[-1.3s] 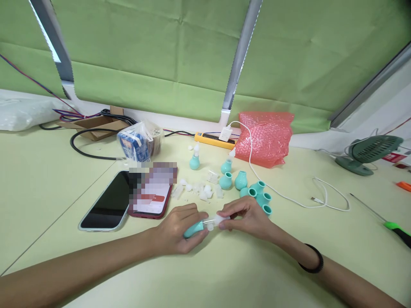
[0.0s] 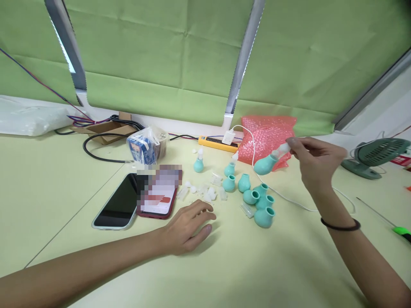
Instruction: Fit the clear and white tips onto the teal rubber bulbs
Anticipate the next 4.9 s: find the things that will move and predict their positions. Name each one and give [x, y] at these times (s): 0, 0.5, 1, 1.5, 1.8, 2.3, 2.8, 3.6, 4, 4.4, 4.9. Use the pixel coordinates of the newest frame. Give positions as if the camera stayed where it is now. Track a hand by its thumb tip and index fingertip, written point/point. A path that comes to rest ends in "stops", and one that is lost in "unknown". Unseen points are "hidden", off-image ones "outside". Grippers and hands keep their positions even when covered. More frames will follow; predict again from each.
teal rubber bulb with clear neck: [265, 164] [252, 174] stops
white cone tip: [284, 149] [258, 162] stops
clear plastic tube: [222, 194] [222, 194] [222, 194] [222, 194] hidden hidden hidden hidden [219, 201] [215, 222] [214, 217]
left hand: [208, 227]/[216, 222] [208, 228]/[215, 220] [208, 228]/[212, 221] [202, 220]/[207, 210] [202, 220]/[211, 206] [202, 219]/[211, 210] [205, 220]/[209, 219] [205, 213]/[208, 217] [206, 215]/[212, 212] [206, 218]/[213, 215] [206, 216]/[213, 210]
right hand: [289, 143]/[285, 144] [260, 160]/[259, 161] [265, 155]/[266, 146] [207, 213]/[199, 204] [211, 209]/[204, 204] [216, 202]/[210, 195] [212, 207]/[207, 202] [217, 203]/[210, 195] [217, 199]/[216, 190] [215, 206]/[218, 214] [212, 210]/[213, 213]

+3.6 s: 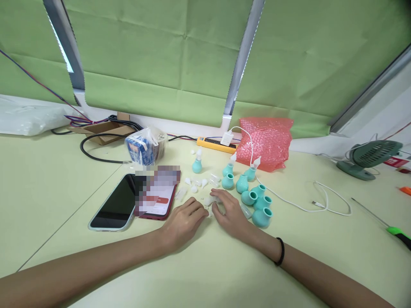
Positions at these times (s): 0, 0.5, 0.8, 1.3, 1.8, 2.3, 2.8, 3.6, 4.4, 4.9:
clear plastic tube: hidden [217, 201] [213, 222] [211, 217] [215, 219] [216, 218] [218, 219] [212, 214] stops
left hand: [203, 214]/[206, 218] [204, 216]/[210, 212] [204, 219]/[211, 216] [205, 216]/[212, 211] [208, 221]/[215, 215] [208, 216]/[214, 214] [208, 220]/[216, 220] [209, 220]/[213, 210] [209, 220]/[213, 212] [209, 223]/[208, 221]
right hand: [215, 204]/[208, 196] [215, 199]/[214, 190] [214, 206]/[216, 215] [211, 210]/[211, 214] [212, 209]/[214, 215] [212, 212]/[213, 214] [212, 213]/[211, 214] [215, 208]/[209, 215] [212, 215]/[207, 221] [211, 217]/[205, 223]

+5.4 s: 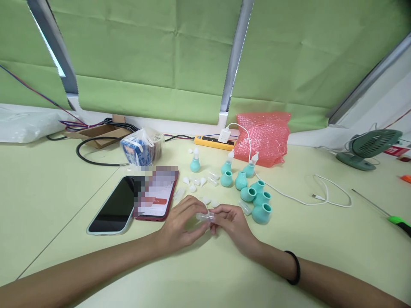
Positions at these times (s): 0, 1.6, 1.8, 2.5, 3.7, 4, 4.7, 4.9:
clear plastic tube: [205, 217] [208, 213] [206, 210] [208, 220] [215, 218] [212, 218] [211, 214] [201, 200]
teal rubber bulb: [248, 194] [250, 196] [248, 193] [207, 238] [197, 223] [197, 223] [195, 219] [189, 208]
left hand: [207, 223]/[211, 214] [208, 221]/[208, 208] [206, 219]/[206, 208] [211, 232]/[220, 217] [209, 227]/[208, 217] [208, 226]/[206, 218] [208, 222]/[207, 213] [198, 206]/[200, 202]
right hand: [208, 215]/[209, 216] [255, 196]/[248, 192] [254, 192]/[250, 193] [216, 231]/[204, 215] [217, 225]/[211, 217] [214, 222]/[211, 221] [212, 204]/[210, 219] [213, 208]/[207, 200]

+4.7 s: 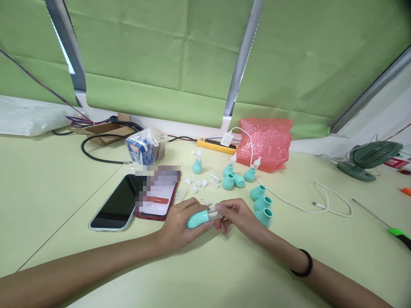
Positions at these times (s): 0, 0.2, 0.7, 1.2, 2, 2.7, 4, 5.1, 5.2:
clear plastic tube: [214, 215] [205, 200] [206, 208] [208, 219] [207, 219] [206, 218] [234, 185] stops
teal rubber bulb: [198, 219] [193, 207] [194, 216] [195, 224] [194, 226] [194, 223] [230, 193] stops
white cone tip: hidden hidden [223, 202] [220, 213] [216, 217] [216, 217] [238, 180] stops
left hand: [211, 222]/[210, 214] [201, 206]/[204, 203] [203, 216]/[208, 207] [210, 225]/[213, 212] [209, 224]/[212, 212] [209, 226]/[208, 213] [199, 217]/[210, 203] [201, 214]/[210, 212] [202, 214]/[210, 213]
right hand: [215, 205]/[213, 220] [216, 209]/[210, 201] [225, 207]/[225, 201] [224, 220]/[213, 213] [218, 220]/[209, 216] [215, 221]/[210, 219] [237, 179]/[238, 177] [243, 211]/[243, 213] [244, 210]/[240, 211]

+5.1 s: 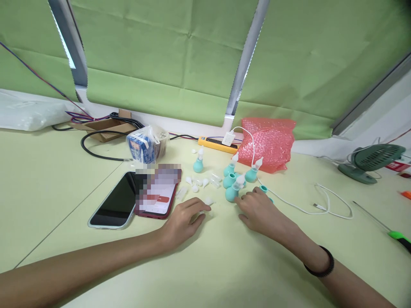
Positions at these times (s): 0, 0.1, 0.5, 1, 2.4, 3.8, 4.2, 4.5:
clear plastic tube: hidden hidden [229, 220] [212, 219] [212, 219] stops
left hand: [202, 214]/[212, 212] [203, 214]/[212, 213] [204, 216]/[214, 216] [205, 217]/[211, 213] [207, 221]/[216, 211] [204, 223]/[213, 215] [203, 223]/[213, 217] [204, 219]/[212, 213]
right hand: [245, 211]/[244, 213] [246, 211]/[242, 212] [229, 224]/[220, 219] [212, 226]/[215, 223] [210, 227]/[217, 215] [213, 221]/[220, 213] [211, 221]/[215, 214] [212, 221]/[215, 214]

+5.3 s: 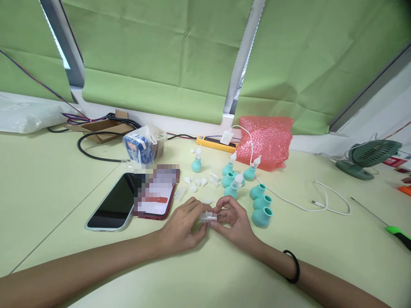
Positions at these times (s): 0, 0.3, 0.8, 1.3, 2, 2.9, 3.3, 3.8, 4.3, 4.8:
left hand: [204, 225]/[214, 213] [205, 222]/[211, 204] [206, 226]/[209, 224] [207, 224]/[214, 217] [206, 223]/[210, 217] [201, 219]/[211, 225] [204, 223]/[213, 226] [204, 223]/[214, 226] [208, 228]/[212, 212] [206, 226]/[205, 226]
right hand: [210, 223]/[219, 210] [210, 223]/[219, 210] [210, 226]/[213, 216] [208, 227]/[217, 216] [209, 226]/[210, 218] [212, 221]/[206, 217] [212, 222]/[208, 219] [212, 223]/[208, 220] [212, 225]/[209, 217] [212, 227]/[208, 217]

